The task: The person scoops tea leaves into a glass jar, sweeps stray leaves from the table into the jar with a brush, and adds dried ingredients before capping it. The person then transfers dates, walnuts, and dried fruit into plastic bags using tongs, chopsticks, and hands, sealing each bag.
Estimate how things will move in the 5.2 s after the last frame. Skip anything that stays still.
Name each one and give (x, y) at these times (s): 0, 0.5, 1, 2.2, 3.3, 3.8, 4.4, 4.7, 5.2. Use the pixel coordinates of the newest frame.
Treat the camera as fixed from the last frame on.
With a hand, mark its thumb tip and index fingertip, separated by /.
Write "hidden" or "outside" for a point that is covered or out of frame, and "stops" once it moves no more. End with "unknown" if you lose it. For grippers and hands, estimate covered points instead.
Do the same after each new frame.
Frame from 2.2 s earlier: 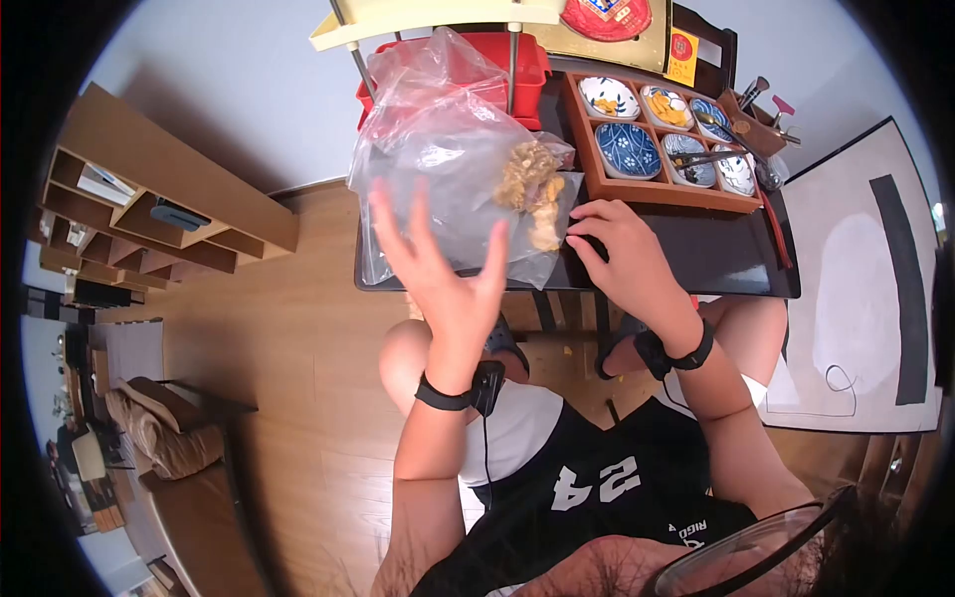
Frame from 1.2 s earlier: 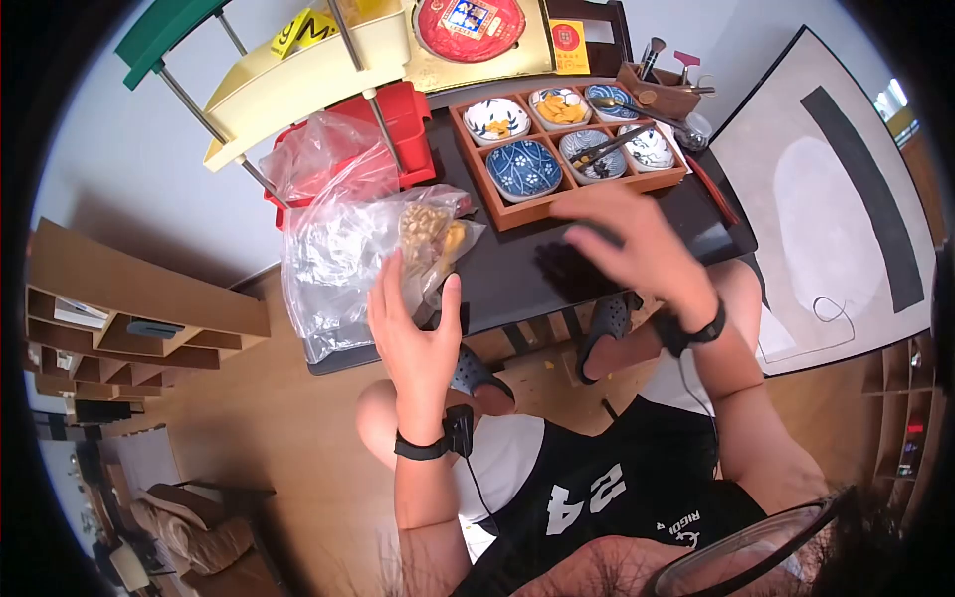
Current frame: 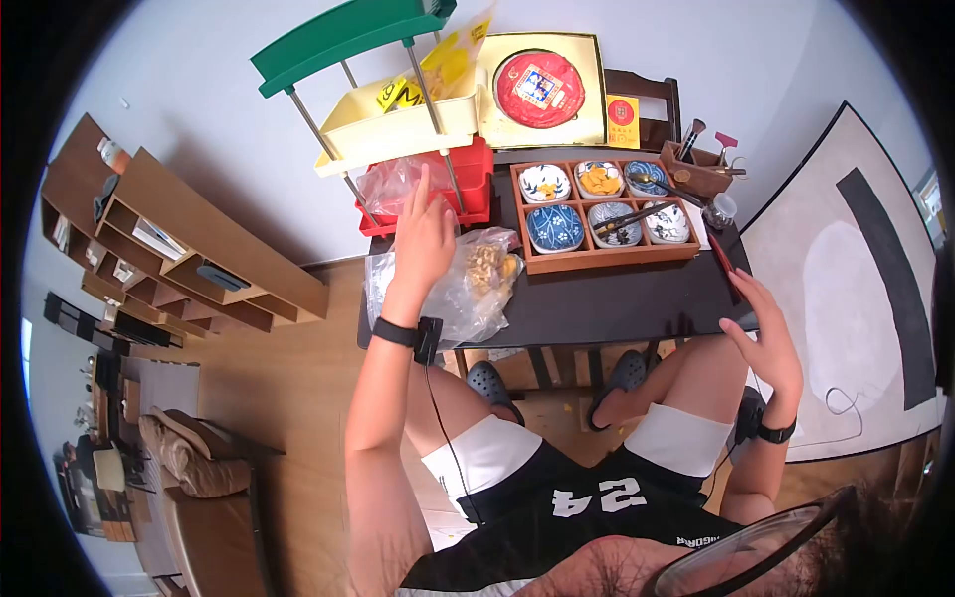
clear plastic zip bag: (397, 185) (410, 211) (586, 292) (621, 365) (644, 334) (638, 328) stops
dark wooden tongs: (633, 216) (633, 216) (633, 216) (633, 216) (633, 216) (633, 216) (633, 210) (630, 168) (619, 173)
left hand: (449, 213)/(441, 196) (422, 218)/(429, 195) (600, 230)/(608, 212) (612, 313)/(617, 298) (633, 319)/(630, 265) (640, 344)/(630, 272) (635, 339)/(631, 275) stops
right hand: (727, 325)/(734, 277) (742, 322)/(746, 286) (662, 262)/(661, 223) (637, 315)/(635, 313) (669, 257)/(666, 264) (660, 240)/(651, 223) (651, 213)/(648, 200) (653, 183)/(651, 170) (633, 182)/(634, 173)

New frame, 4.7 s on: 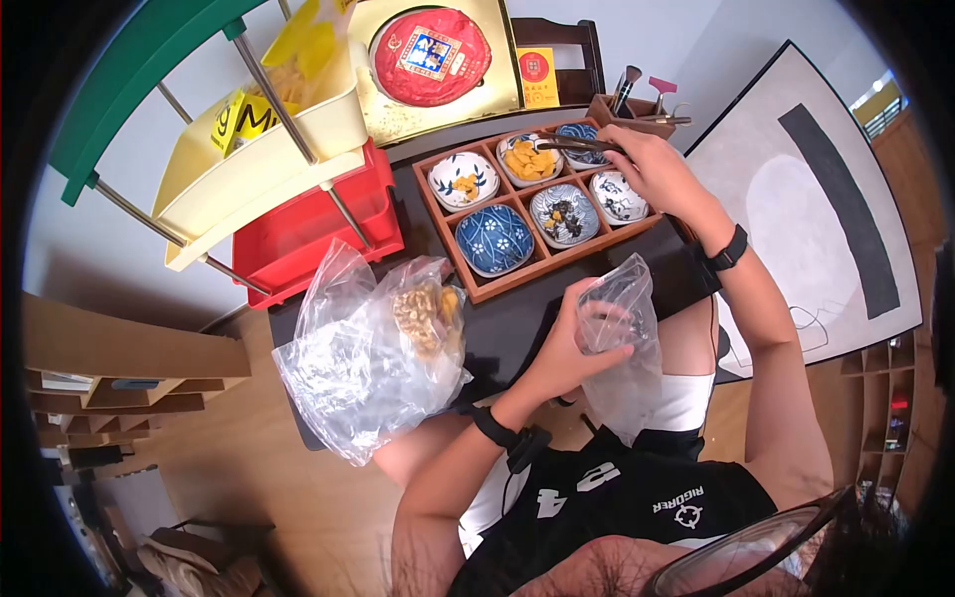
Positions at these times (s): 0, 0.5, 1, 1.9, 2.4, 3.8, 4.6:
dark wooden tongs: (576, 142) (556, 147) (558, 149) (572, 154) (574, 152) (573, 159) (577, 164)
right hand: (608, 157)/(602, 141) (576, 156)/(575, 144) (575, 158)/(574, 146) (588, 159)/(593, 151) (592, 159)/(591, 148) (594, 162)/(584, 149) (595, 171)/(589, 158)

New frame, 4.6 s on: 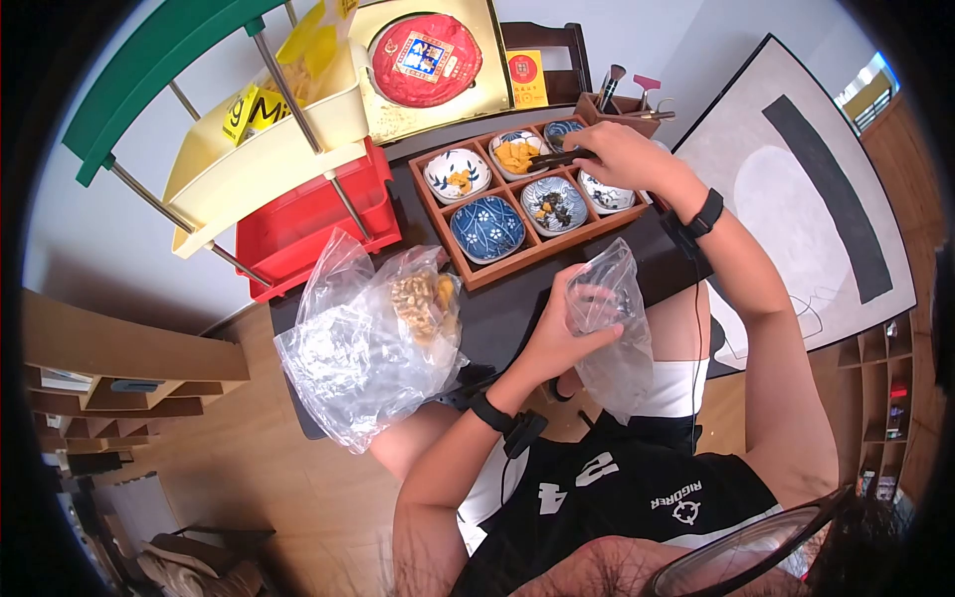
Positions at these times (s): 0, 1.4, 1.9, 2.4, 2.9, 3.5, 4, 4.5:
dark wooden tongs: (564, 157) (654, 251) (619, 175) (555, 140) (552, 146) (563, 146) (646, 254) (582, 156)
right hand: (581, 163)/(575, 151) (667, 251)/(673, 241) (632, 186)/(637, 176) (563, 144)/(567, 135) (560, 150)/(564, 143) (574, 148)/(577, 140) (663, 249)/(665, 238) (597, 165)/(602, 155)

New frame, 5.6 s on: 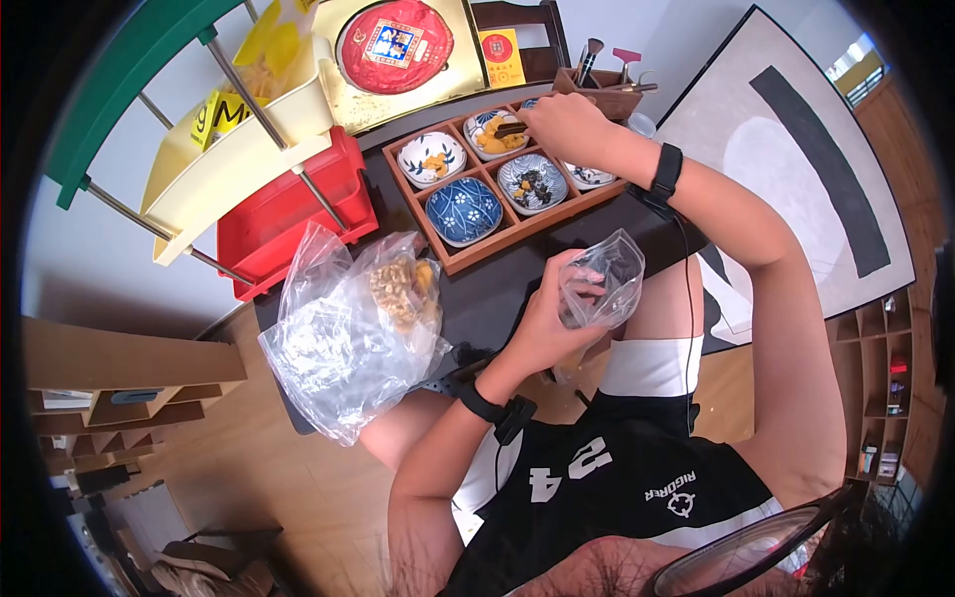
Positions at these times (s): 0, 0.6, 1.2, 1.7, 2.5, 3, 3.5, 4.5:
dark wooden tongs: (516, 128) (524, 127) (529, 135) (642, 234) (509, 130) (507, 131) (516, 128) (662, 244)
dried mango slice: hidden hidden (508, 137) (613, 248) hidden hidden hidden hidden
right hand: (540, 135)/(532, 121) (538, 133)/(543, 120) (545, 142)/(551, 132) (656, 229)/(660, 225) (523, 136)/(523, 119) (530, 142)/(527, 128) (542, 133)/(542, 124) (681, 251)/(683, 244)

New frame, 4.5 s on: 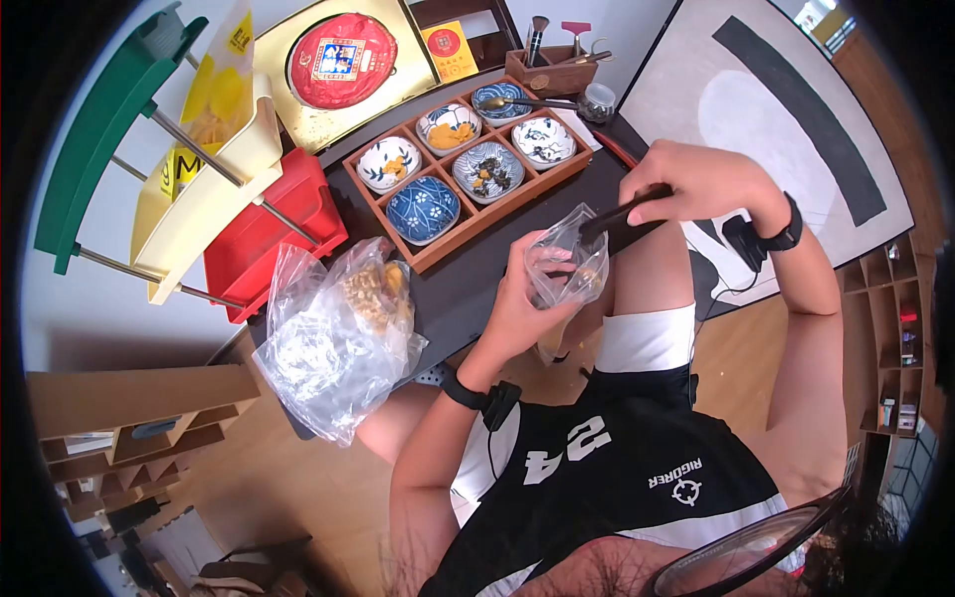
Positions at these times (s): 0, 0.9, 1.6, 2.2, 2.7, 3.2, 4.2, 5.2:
dark wooden tongs: (619, 213) (628, 223) (621, 235) (616, 209) (500, 113) (478, 121) (465, 120) (461, 114)
right hand: (640, 218)/(643, 210) (639, 240)/(633, 239) (635, 253)/(626, 252) (630, 225)/(627, 220) (514, 125)/(510, 110) (490, 120)/(490, 111) (485, 120)/(486, 112) (474, 120)/(483, 108)

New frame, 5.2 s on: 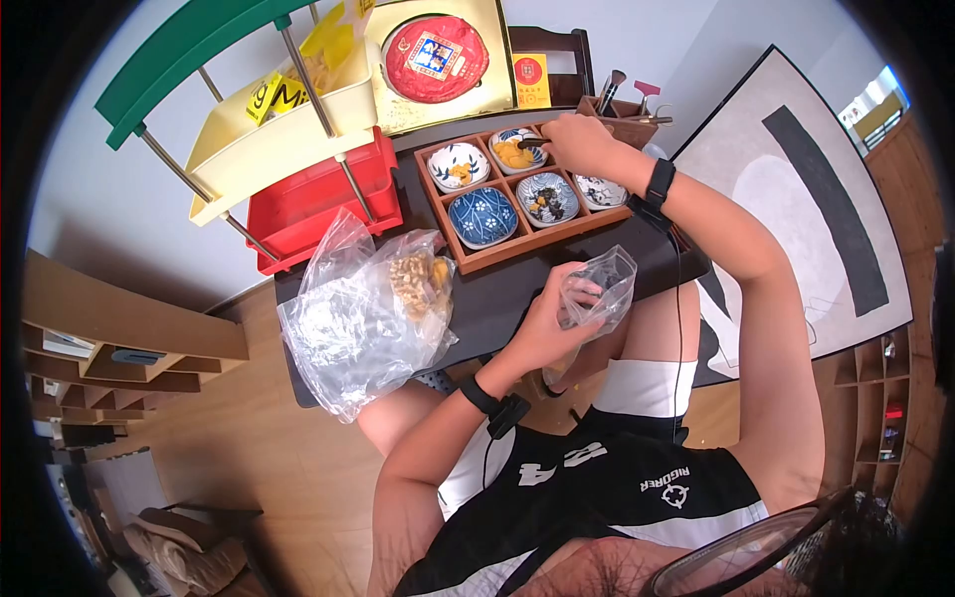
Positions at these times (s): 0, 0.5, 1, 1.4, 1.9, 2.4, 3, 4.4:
dark wooden tongs: (534, 142) (527, 146) (531, 149) (526, 148) (521, 146) (520, 151) (517, 153) hidden
right hand: (545, 150)/(554, 141) (538, 153)/(552, 145) (547, 157)/(552, 150) (538, 156)/(548, 151) (526, 147)/(538, 135) (527, 150)/(535, 133) (530, 142)/(529, 137) (525, 139)/(527, 141)

